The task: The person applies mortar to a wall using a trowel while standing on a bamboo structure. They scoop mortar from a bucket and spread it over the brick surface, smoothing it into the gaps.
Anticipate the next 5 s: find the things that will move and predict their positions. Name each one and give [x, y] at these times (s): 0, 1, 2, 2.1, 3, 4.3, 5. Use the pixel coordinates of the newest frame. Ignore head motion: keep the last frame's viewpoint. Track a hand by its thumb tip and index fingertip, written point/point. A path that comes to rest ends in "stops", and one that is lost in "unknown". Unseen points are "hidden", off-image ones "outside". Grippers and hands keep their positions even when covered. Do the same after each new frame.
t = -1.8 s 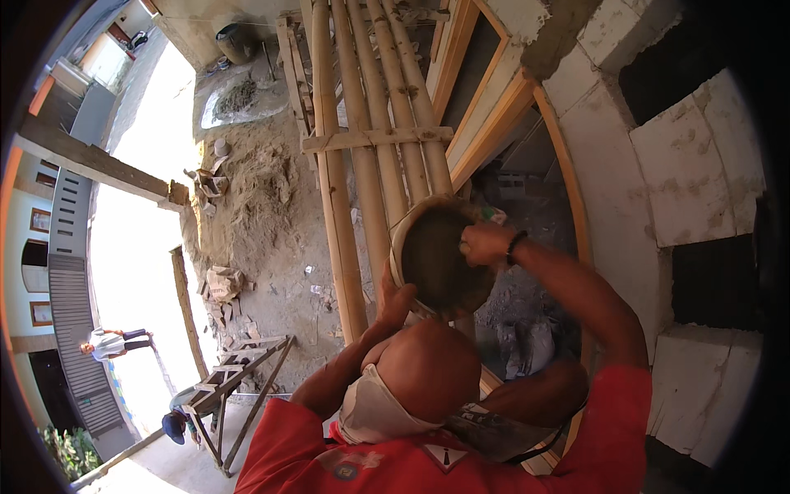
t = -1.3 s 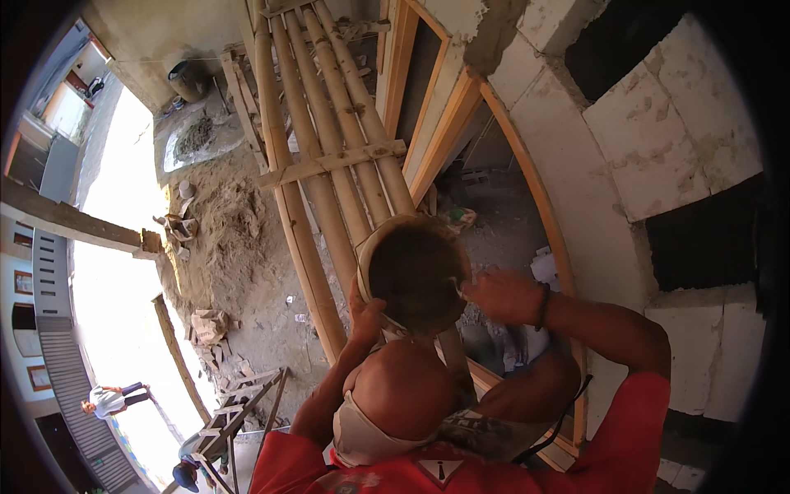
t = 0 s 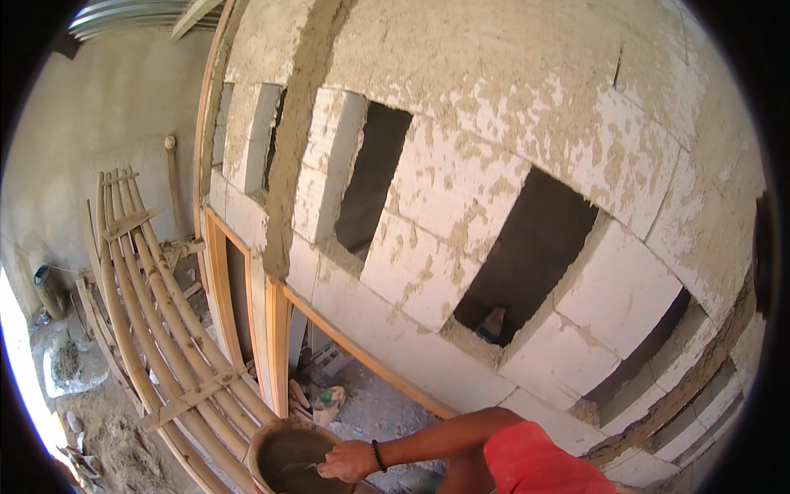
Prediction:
tan mortar bucket: [299, 462] [296, 465] [302, 470] [303, 467] [304, 470] [307, 465] [316, 470]
wooden-handled trowel: [311, 471] [316, 477] [322, 470] [326, 477] [332, 475] [442, 344] [341, 468]
left hand: [284, 483]/[268, 469] [288, 485]/[268, 470] outside/[270, 478] outside/[269, 476] outside/[274, 483] outside/[273, 477] outside/[281, 475]
right hand: [332, 477]/[331, 470] [347, 477]/[339, 470] [352, 472]/[348, 468] [349, 475]/[346, 471] [357, 483]/[350, 470] [457, 362]/[456, 354] [357, 468]/[353, 460]

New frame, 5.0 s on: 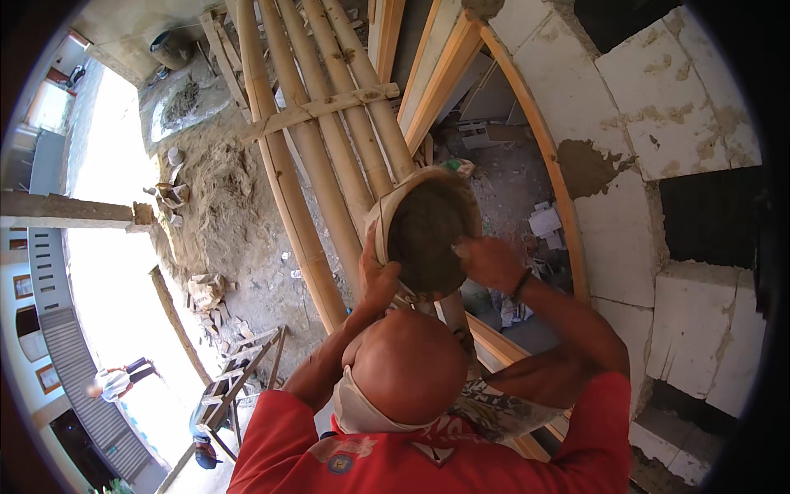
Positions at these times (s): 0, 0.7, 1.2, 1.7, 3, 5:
tan mortar bucket: [423, 235] [416, 221] [410, 222] [417, 220] [408, 223] [399, 223]
wooden-handled trowel: [449, 247] [460, 229] [596, 215] [545, 222] [563, 225] [511, 215]
left hand: [392, 266]/[380, 223] [378, 249]/[368, 214] [391, 261]/[379, 240] [398, 259]/[393, 250] [386, 263]/[381, 250] [363, 254]/[362, 234]
right hand: [465, 257]/[466, 245] [494, 270]/[499, 245] [636, 262]/[629, 239] [581, 264]/[581, 235] [612, 296]/[618, 252] [549, 268]/[558, 234]

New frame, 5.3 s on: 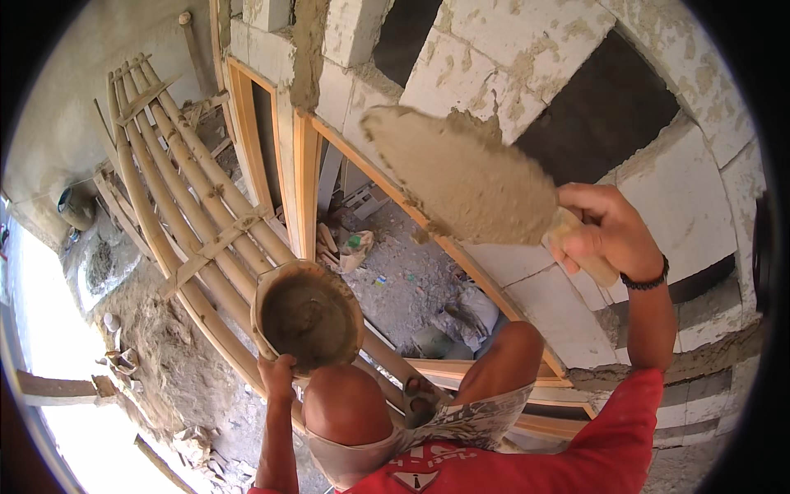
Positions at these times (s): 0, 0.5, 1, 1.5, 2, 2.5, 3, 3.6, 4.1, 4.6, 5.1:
tan mortar bucket: [307, 319] [311, 317] [317, 321] [317, 317] [304, 317] [305, 315] [313, 304] [326, 288] [343, 250] [400, 231] [630, 133]
wooden-handled trowel: [496, 198] [480, 198] [357, 318] [360, 334] [419, 240] [637, 68] [388, 277] [353, 302] [449, 233] [671, 28] [646, 139]
left hand: [290, 357]/[280, 343] [296, 358]/[288, 344] [311, 359]/[292, 337] [306, 356]/[292, 338] [284, 352]/[274, 336] [281, 341]/[271, 331] [293, 334]/[284, 321] [295, 320]/[283, 287] [303, 294]/[297, 257] [333, 294]/[320, 243] [701, 202]/[489, 93]
right hand: [557, 238]/[537, 212] [515, 223]/[505, 202] [374, 324]/[369, 315] [374, 346]/[366, 329] [482, 279]/[480, 240] [646, 104]/[637, 97] [435, 285]/[421, 267] [387, 321]/[380, 299] [530, 270]/[514, 231] [705, 67]/[687, 59] [703, 189]/[684, 168]

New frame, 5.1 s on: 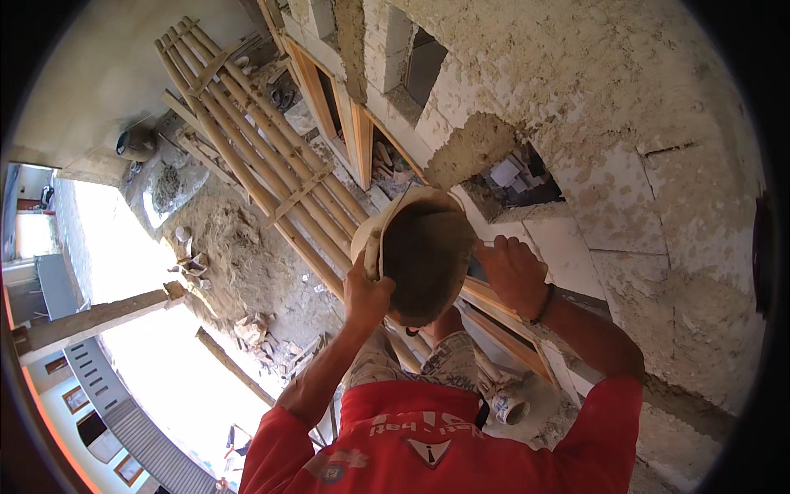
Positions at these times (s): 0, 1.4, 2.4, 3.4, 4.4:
tan mortar bucket: [413, 256] [362, 256] [428, 262] [437, 247] [374, 264]
wooden-handled trowel: [459, 241] [427, 260] [476, 278] [469, 262] [612, 170]
left hand: [388, 281]/[378, 249] [332, 291]/[321, 261] [382, 293]/[372, 239] [390, 287]/[376, 238] [333, 301]/[317, 250]
right hand: [493, 266]/[487, 253] [505, 296]/[496, 255] [492, 281]/[492, 270] [489, 296]/[491, 266] [645, 228]/[637, 193]

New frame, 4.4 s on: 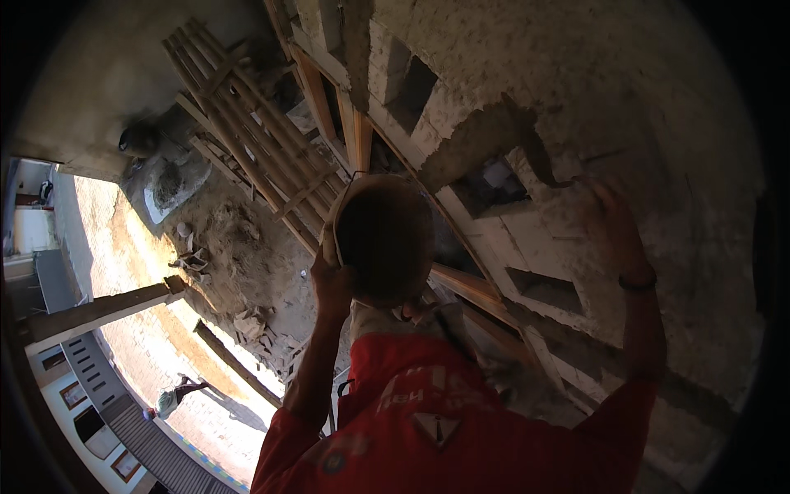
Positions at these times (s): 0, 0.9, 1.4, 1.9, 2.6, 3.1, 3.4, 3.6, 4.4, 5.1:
tan mortar bucket: [380, 241] [425, 234] [414, 223] [365, 228] [420, 232] [443, 228] [447, 222] [454, 223] [450, 220] [374, 216]
wooden-handled trowel: [552, 173] [455, 268] [457, 240] [479, 202] [475, 234] [459, 247] [498, 234] [476, 261] [473, 235] [532, 172]
left hand: [350, 267]/[337, 230] [391, 255]/[379, 212] [374, 250]/[365, 213] [333, 258]/[320, 223] [379, 260]/[371, 220] [394, 244]/[392, 194] [407, 246]/[401, 195] [419, 243]/[412, 197] [410, 247]/[400, 200] [337, 246]/[327, 213]
right hand: [576, 213]/[575, 189] [463, 286]/[460, 266] [476, 263]/[482, 247] [541, 234]/[534, 211] [497, 264]/[491, 243] [480, 262]/[469, 244] [519, 269]/[516, 252] [488, 280]/[486, 265] [492, 261]/[496, 245] [581, 206]/[566, 194]

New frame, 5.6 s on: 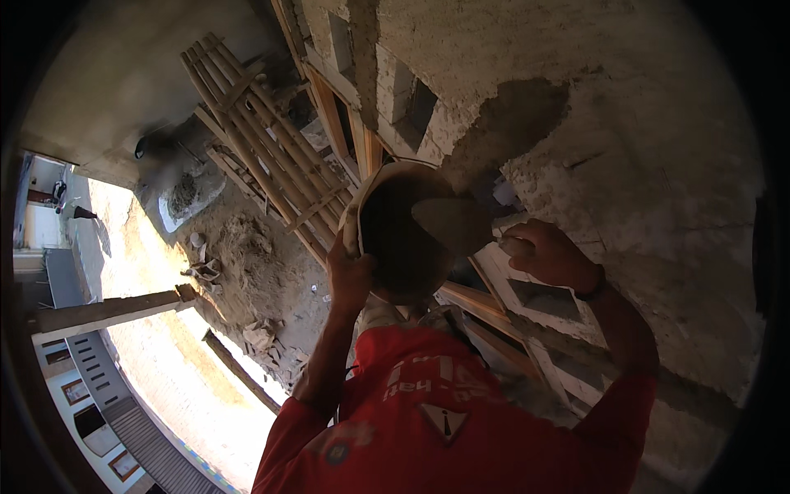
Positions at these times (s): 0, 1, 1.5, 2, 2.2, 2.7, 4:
tan mortar bucket: [401, 232] [443, 230] [437, 217] [388, 225] [392, 216] [414, 227] [448, 223]
wooden-handled trowel: [475, 231] [463, 264] [468, 236] [491, 209] [578, 116] [486, 228] [454, 244]
left hand: [368, 258]/[358, 223] [412, 249]/[399, 207] [396, 242]/[386, 203] [352, 244]/[344, 212] [354, 248]/[348, 215] [372, 256]/[366, 223] [408, 247]/[397, 205]
right hand: [519, 252]/[508, 228] [467, 277]/[469, 264] [489, 261]/[492, 242] [579, 263]/[567, 210] [627, 160]/[621, 145] [526, 254]/[517, 239] [476, 270]/[479, 252]

